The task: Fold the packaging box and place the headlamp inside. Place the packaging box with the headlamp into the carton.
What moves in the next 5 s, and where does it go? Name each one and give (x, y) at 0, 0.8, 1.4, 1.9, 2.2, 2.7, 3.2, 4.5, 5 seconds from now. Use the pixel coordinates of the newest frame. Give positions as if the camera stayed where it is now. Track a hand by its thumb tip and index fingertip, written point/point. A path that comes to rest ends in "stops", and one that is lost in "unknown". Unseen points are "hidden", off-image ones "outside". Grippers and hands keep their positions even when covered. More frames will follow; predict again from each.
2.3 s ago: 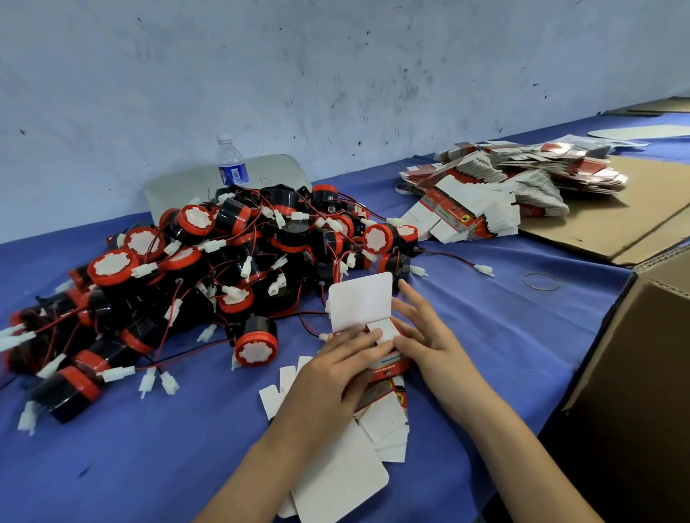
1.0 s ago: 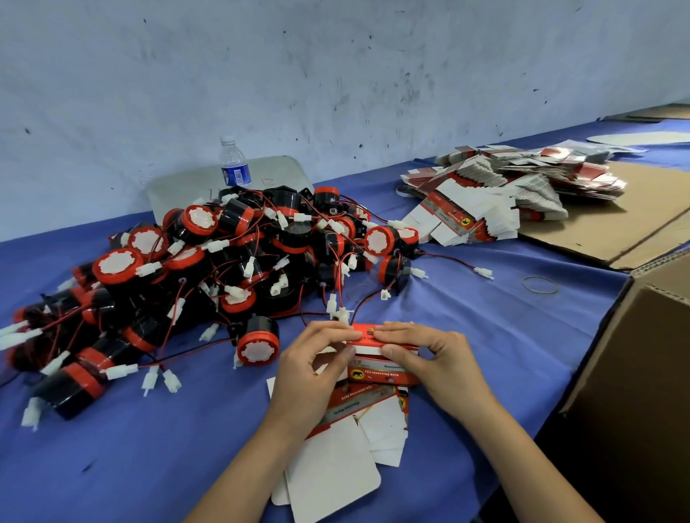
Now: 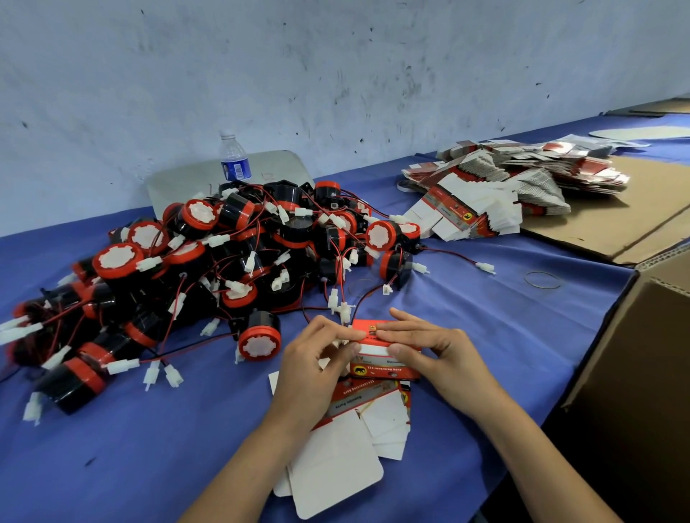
red and white packaging box: (383, 350) (382, 350) (382, 351) (387, 340) (377, 340) (382, 332) (388, 320) hidden hidden
red and white packaging box: (343, 418) (343, 418) (343, 418) (343, 418) (343, 418) (343, 418) (343, 418) (354, 405) (352, 410)
left hand: (357, 340)/(365, 335) (362, 343)/(365, 340) (362, 354)/(365, 342) (379, 366)/(369, 314) (367, 355)/(353, 307) (375, 352)/(351, 299) (372, 346)/(349, 294) (337, 350)/(356, 336) (333, 328)/(347, 305)
right hand: (388, 350)/(376, 330) (382, 352)/(372, 340) (386, 361)/(369, 335) (401, 330)/(390, 311) (378, 371)/(378, 314) (386, 358)/(388, 312) (393, 342)/(404, 304) (380, 364)/(384, 345) (365, 361)/(376, 365)

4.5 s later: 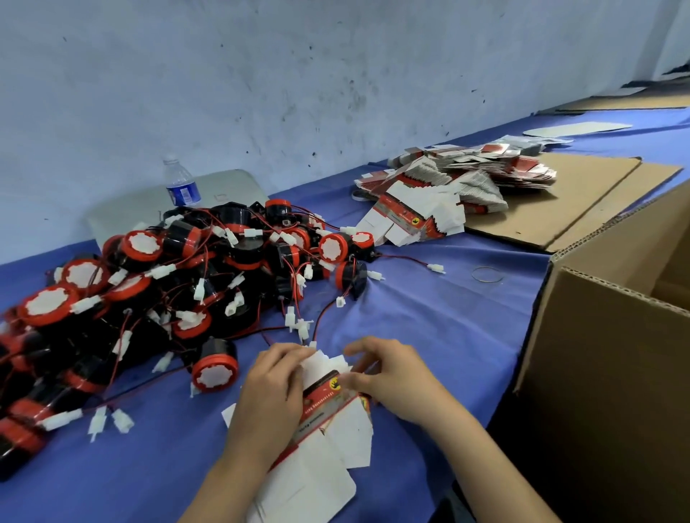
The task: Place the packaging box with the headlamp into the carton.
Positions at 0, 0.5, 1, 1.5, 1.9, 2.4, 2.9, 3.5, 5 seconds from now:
red and white packaging box: (315, 423) (310, 429) (327, 320) (326, 319) (329, 343) (327, 338) (317, 354) (330, 358) (328, 368)
left hand: (296, 369)/(314, 353) (286, 349)/(299, 323) (304, 352)/(270, 304) (319, 358)/(272, 310) (361, 394)/(335, 323) (324, 375)/(269, 299) (322, 372)/(273, 300) (310, 368)/(311, 314) (335, 376)/(342, 352)
right hand: (338, 378)/(342, 358) (323, 377)/(334, 379) (384, 305)/(383, 314) (356, 301)/(364, 285) (344, 316)/(303, 330) (354, 311)/(313, 303) (326, 332)/(328, 282) (338, 325)/(330, 286) (353, 302)/(312, 328)

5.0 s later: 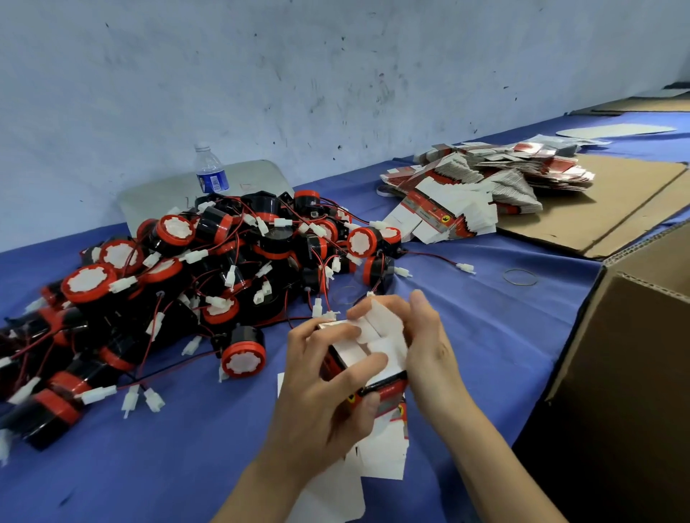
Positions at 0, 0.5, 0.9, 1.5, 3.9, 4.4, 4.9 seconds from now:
red and white packaging box: (367, 361) (351, 368) (345, 358) (359, 335) (432, 373) (382, 367) (367, 351)
red and black headlamp with wire: (244, 353) (244, 353) (244, 353) (244, 353) (423, 304) (399, 367) (385, 341)
left hand: (374, 370)/(379, 347) (384, 387)/(338, 333) (376, 383)/(323, 324) (361, 374)/(322, 296) (363, 370)/(323, 292) (406, 418)/(351, 308) (378, 377)/(350, 320)
right hand: (393, 296)/(349, 320) (349, 351)/(328, 308) (358, 341)/(347, 296) (383, 338)/(372, 267) (411, 321)/(436, 309) (401, 384)/(404, 358) (363, 358)/(382, 321)

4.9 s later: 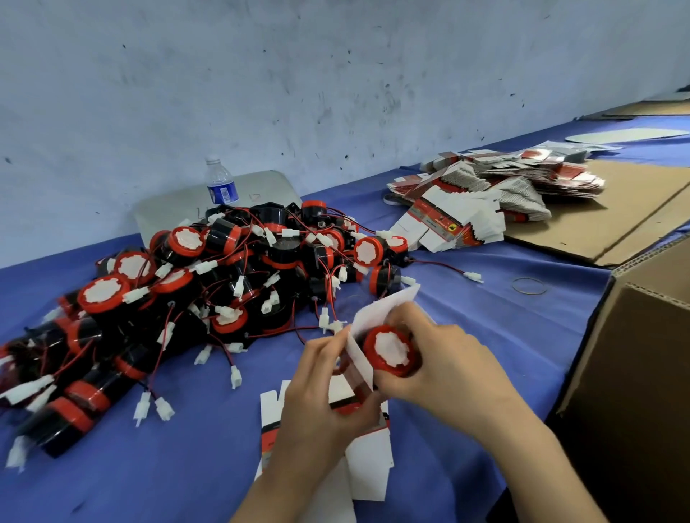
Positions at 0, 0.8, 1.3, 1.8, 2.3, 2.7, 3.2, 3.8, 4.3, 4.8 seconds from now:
red and white packaging box: (372, 361) (377, 359) (377, 360) (369, 360) (364, 358) (366, 364) (373, 368) (385, 380) (377, 380) (380, 383)
red and black headlamp with wire: (390, 352) (370, 366) (370, 366) (371, 367) hidden hidden hidden hidden hidden hidden
left hand: (383, 387)/(356, 330) (387, 389)/(367, 345) (395, 400)/(364, 333) (389, 394)/(363, 331) (380, 383)/(373, 334) (374, 379)/(379, 352) (362, 376)/(365, 372) (391, 398)/(396, 382) (367, 370)/(348, 360) (357, 377)/(360, 370)
right hand: (368, 369)/(387, 332) (447, 335)/(432, 319) (416, 298)/(426, 288) (388, 345)/(368, 328) (377, 354)/(376, 370) (378, 355)/(383, 377) (397, 348)/(398, 337) (387, 339)/(381, 342) (379, 379)/(385, 374) (384, 397)/(396, 392)

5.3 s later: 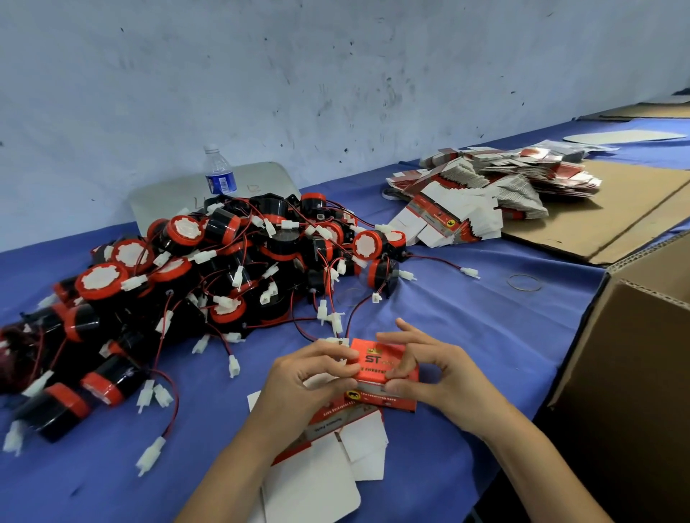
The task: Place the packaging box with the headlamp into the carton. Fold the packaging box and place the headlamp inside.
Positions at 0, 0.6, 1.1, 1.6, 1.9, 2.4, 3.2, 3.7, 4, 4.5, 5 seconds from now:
red and white packaging box: (381, 375) (378, 359) (598, 207) hidden hidden hidden hidden hidden hidden hidden hidden
red and white packaging box: (323, 434) (323, 434) (323, 434) (332, 430) (317, 426) (314, 425) (290, 362) (324, 361) (345, 359) (340, 357) (319, 337)
left hand: (356, 381)/(361, 372) (359, 382)/(354, 329) (365, 387)/(352, 328) (340, 374)/(338, 320) (317, 351)/(311, 310) (309, 339)/(307, 307) (213, 335)/(213, 325) (285, 340)/(303, 321) (285, 326)/(324, 327) (322, 323)/(362, 342) (277, 324)/(338, 326)
right hand: (383, 392)/(400, 391) (380, 388)/(381, 338) (631, 260)/(584, 241) outside/(622, 212) (357, 391)/(356, 361) (343, 380)/(333, 360) (330, 382)/(316, 347) (301, 418)/(354, 285) (345, 366)/(382, 273) (352, 339)/(408, 271) (394, 344)/(369, 299)

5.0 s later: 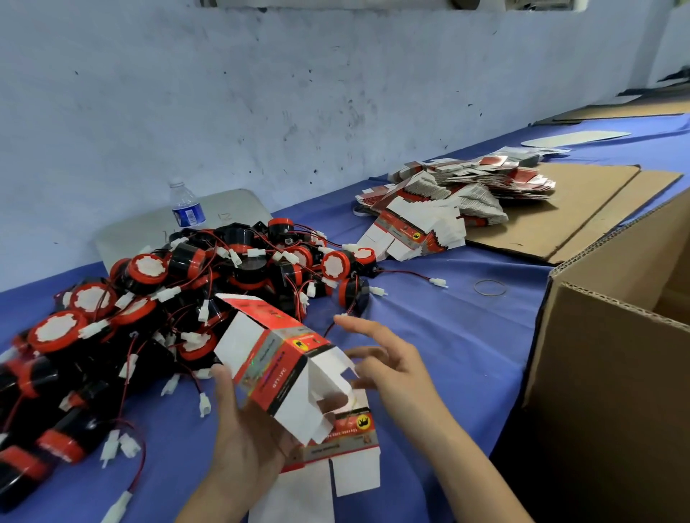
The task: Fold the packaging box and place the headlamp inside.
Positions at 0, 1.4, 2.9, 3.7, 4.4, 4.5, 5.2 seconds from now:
red and white packaging box: (286, 367) (282, 454) (294, 379) (320, 391) (319, 398) (318, 399) (341, 387)
left hand: (233, 361)/(302, 354) (249, 358)/(250, 334) (307, 419)/(322, 418) (326, 418)/(266, 324) (339, 418)/(318, 373) (341, 422)/(316, 384) (307, 386)/(317, 341)
right hand: (360, 365)/(330, 324) (273, 412)/(270, 364) (284, 406)/(287, 330) (311, 372)/(306, 334) (342, 343)/(334, 332) (347, 342)/(337, 329) (358, 320)/(342, 327)

